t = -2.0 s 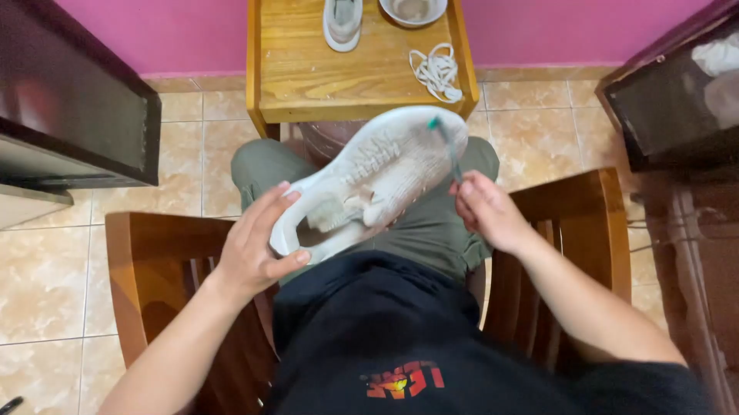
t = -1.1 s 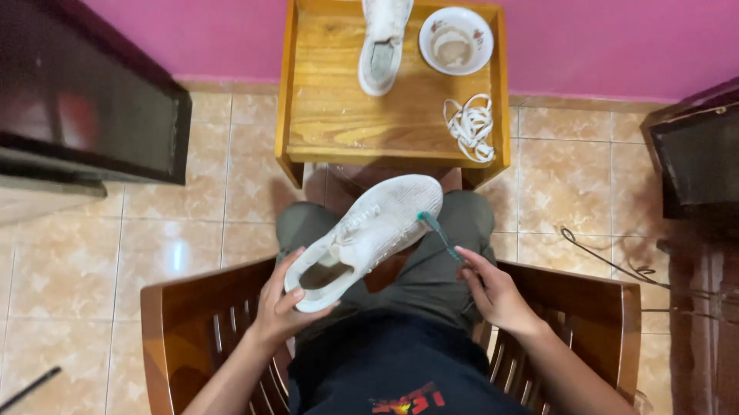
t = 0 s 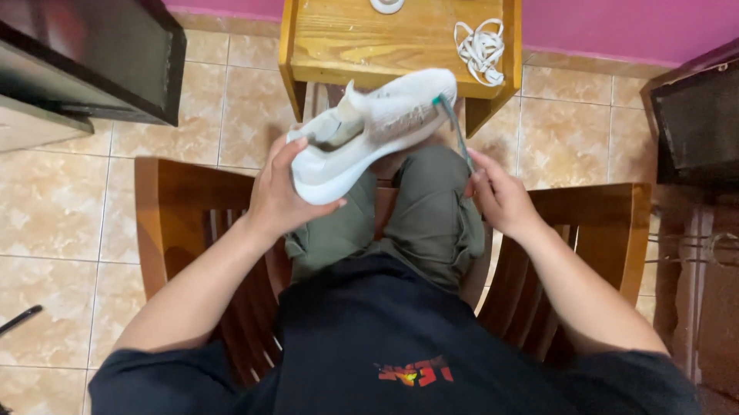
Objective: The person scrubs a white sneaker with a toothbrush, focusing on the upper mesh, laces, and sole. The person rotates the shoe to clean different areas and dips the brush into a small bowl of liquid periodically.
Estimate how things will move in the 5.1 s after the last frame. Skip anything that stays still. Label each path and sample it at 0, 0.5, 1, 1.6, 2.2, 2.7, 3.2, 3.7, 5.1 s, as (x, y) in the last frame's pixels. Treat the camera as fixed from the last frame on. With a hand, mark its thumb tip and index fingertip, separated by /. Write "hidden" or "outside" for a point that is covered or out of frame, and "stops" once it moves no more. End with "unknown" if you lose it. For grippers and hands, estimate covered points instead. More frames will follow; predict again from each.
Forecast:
white sneaker: (369, 130) (374, 146) (388, 179) (375, 237) (378, 253) (401, 259) (398, 236) (411, 243) (423, 243)
teal toothbrush: (457, 130) (476, 120) (445, 169) (452, 183) (398, 220) (448, 214) (413, 227) (431, 212) (505, 210)
left hand: (344, 200)/(304, 138) (345, 212)/(283, 145) (392, 225)/(293, 153) (370, 285)/(254, 237) (368, 300)/(237, 251) (386, 305)/(285, 257) (391, 278)/(265, 238) (392, 296)/(286, 239) (388, 281)/(294, 281)
right hand: (479, 178)/(467, 151) (483, 175)/(480, 142) (452, 224)/(455, 197) (450, 246)/(457, 215) (425, 265)/(421, 236) (461, 265)/(464, 238) (445, 270)/(443, 245) (455, 257)/(454, 231) (530, 272)/(528, 236)

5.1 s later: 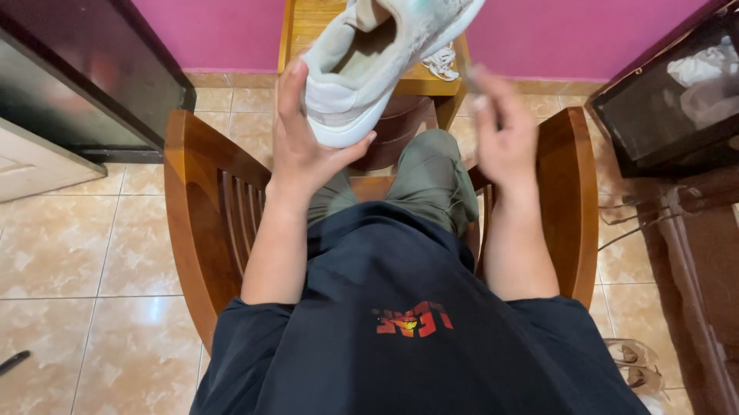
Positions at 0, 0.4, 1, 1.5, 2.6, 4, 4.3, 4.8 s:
white sneaker: (390, 48) (394, 58) (411, 61) (404, 61) (430, 63) (374, 65) (374, 48) (352, 43)
teal toothbrush: (450, 48) (484, 46) (471, 51) (492, 27) (477, 42) (416, 91) (431, 68) (414, 63)
left hand: (373, 130)/(299, 66) (362, 136)/(319, 128) (337, 137)/(335, 138) (346, 124)/(342, 154) (374, 109)/(386, 135) (330, 134)/(333, 106) (328, 124)/(327, 90) (304, 125)/(315, 112)
right hand: (480, 99)/(473, 74) (512, 82)/(506, 57) (516, 85)/(502, 59) (525, 58)/(516, 32) (515, 83)/(504, 57) (441, 122)/(433, 104) (455, 103)/(448, 80) (439, 96)/(431, 73)

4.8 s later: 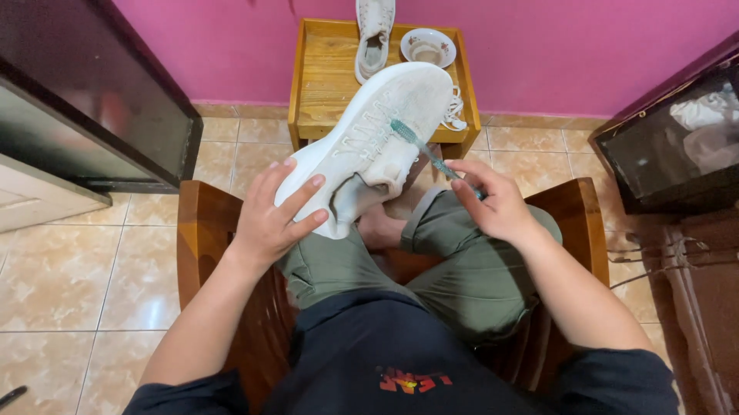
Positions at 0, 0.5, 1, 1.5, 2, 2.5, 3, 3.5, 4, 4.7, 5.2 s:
white sneaker: (369, 144) (376, 149) (378, 154) (391, 148) (385, 61) (365, 78) (368, 111) (375, 123) (369, 120) (364, 123) (361, 124)
teal toothbrush: (428, 152) (442, 155) (444, 153) (451, 145) (425, 58) (394, 91) (400, 113) (416, 121) (419, 124) (390, 143) (389, 140)
left hand: (320, 217)/(332, 215) (321, 217)/(331, 214) (323, 220)/(333, 220) (334, 220)/(333, 212) (355, 136)/(312, 85) (367, 137)/(300, 96) (372, 156)/(313, 119) (373, 160)/(324, 120) (366, 151)/(324, 106) (360, 155)/(314, 121) (361, 153)/(313, 123)
right hand: (453, 184)/(446, 163) (469, 187)/(460, 169) (472, 188)/(462, 170) (477, 184)/(466, 162) (439, 94)/(438, 77) (406, 112)/(405, 98) (409, 135)/(406, 124) (422, 141)/(421, 130) (424, 143)/(424, 134) (403, 156)/(400, 147) (399, 156)/(397, 149)

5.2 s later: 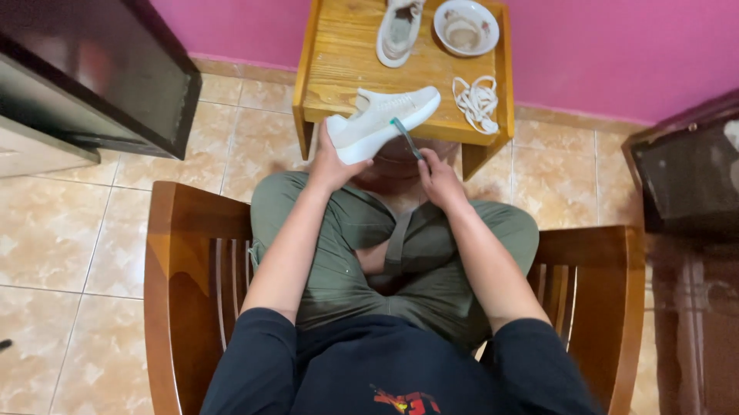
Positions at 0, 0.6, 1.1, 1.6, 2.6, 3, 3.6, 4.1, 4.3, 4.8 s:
white sneaker: (379, 120) (383, 119) (385, 122) (386, 123) (393, 127) stops
teal toothbrush: (409, 139) (417, 133) (409, 142) (404, 141) (428, 128) (417, 134) (416, 131) (411, 133) (403, 142) (396, 147)
left hand: (375, 157)/(323, 111) (380, 159)/(326, 115) (379, 164)/(326, 115) (380, 174)/(331, 113) (385, 175)/(341, 117) (384, 179)/(338, 119) stops
right hand: (419, 160)/(417, 151) (429, 156)/(425, 146) (420, 163)/(417, 149) (416, 162)/(412, 149) (429, 153)/(431, 141) (426, 159)/(426, 147) (423, 158)/(424, 145) (420, 157)/(421, 148) (414, 162)/(414, 152) (409, 166)/(409, 155)

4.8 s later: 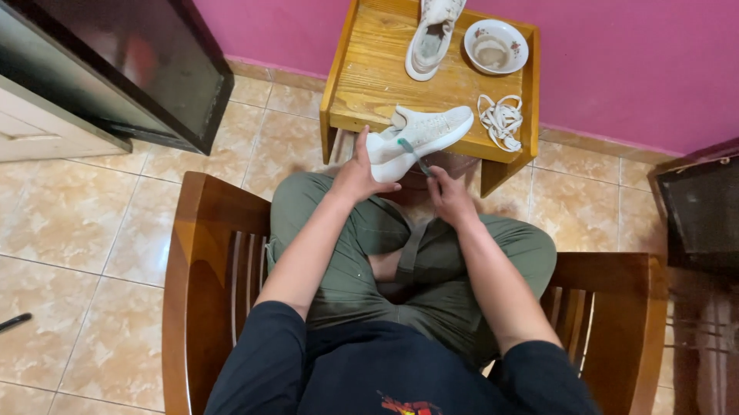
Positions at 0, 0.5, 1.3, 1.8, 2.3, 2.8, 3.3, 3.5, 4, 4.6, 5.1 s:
teal toothbrush: (417, 158) (415, 159) (449, 141) (450, 146) (449, 146) (449, 146) (449, 146) (425, 153) (422, 152) (397, 172) (408, 161)
left hand: (400, 190)/(365, 127) (400, 190)/(365, 127) (400, 191)/(365, 128) (399, 191)/(366, 128) (398, 191)/(367, 128) (398, 192)/(367, 129) (399, 191)/(366, 125) (400, 190)/(364, 126) (402, 185)/(362, 122) (403, 181)/(362, 119) (404, 170)/(359, 114)
right hand: (428, 178)/(429, 167) (427, 179)/(427, 169) (451, 168)/(449, 163) (448, 171)/(443, 171) (449, 171)/(444, 171) (448, 172)/(443, 172) (447, 173)/(443, 171) (429, 177)/(427, 171) (430, 178)/(430, 170) (411, 191)/(410, 179) (416, 185)/(415, 176)

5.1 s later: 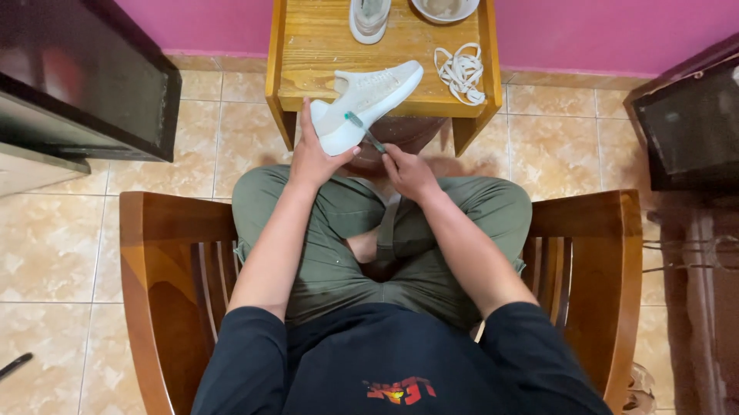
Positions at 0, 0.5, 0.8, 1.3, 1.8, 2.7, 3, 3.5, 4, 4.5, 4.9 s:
white sneaker: (363, 104) (357, 97) (355, 96) (362, 102) (370, 106) (374, 100) (364, 71) (361, 56) (375, 65) stops
teal toothbrush: (368, 134) (373, 129) (375, 127) (377, 127) (363, 142) (378, 120) (429, 74) (436, 57) (384, 101) (406, 96) (410, 92)
left hand: (362, 145)/(302, 92) (350, 136)/(299, 96) (349, 136)/(302, 94) (355, 146)/(304, 96) (350, 159)/(321, 98) (354, 155)/(327, 89) (360, 117)/(327, 50) (376, 105)/(322, 45) (385, 116)/(351, 52) (384, 109)/(344, 46) (379, 112)/(343, 48)
right hand: (380, 157)/(379, 148) (383, 157)/(382, 151) (385, 153)/(382, 146) (389, 148)/(383, 144) (388, 141)/(391, 142) (398, 117)/(406, 116) (443, 90)/(437, 101) (441, 81)/(427, 97) (399, 94)/(412, 107) (421, 92)/(431, 99) (423, 85)/(435, 95)

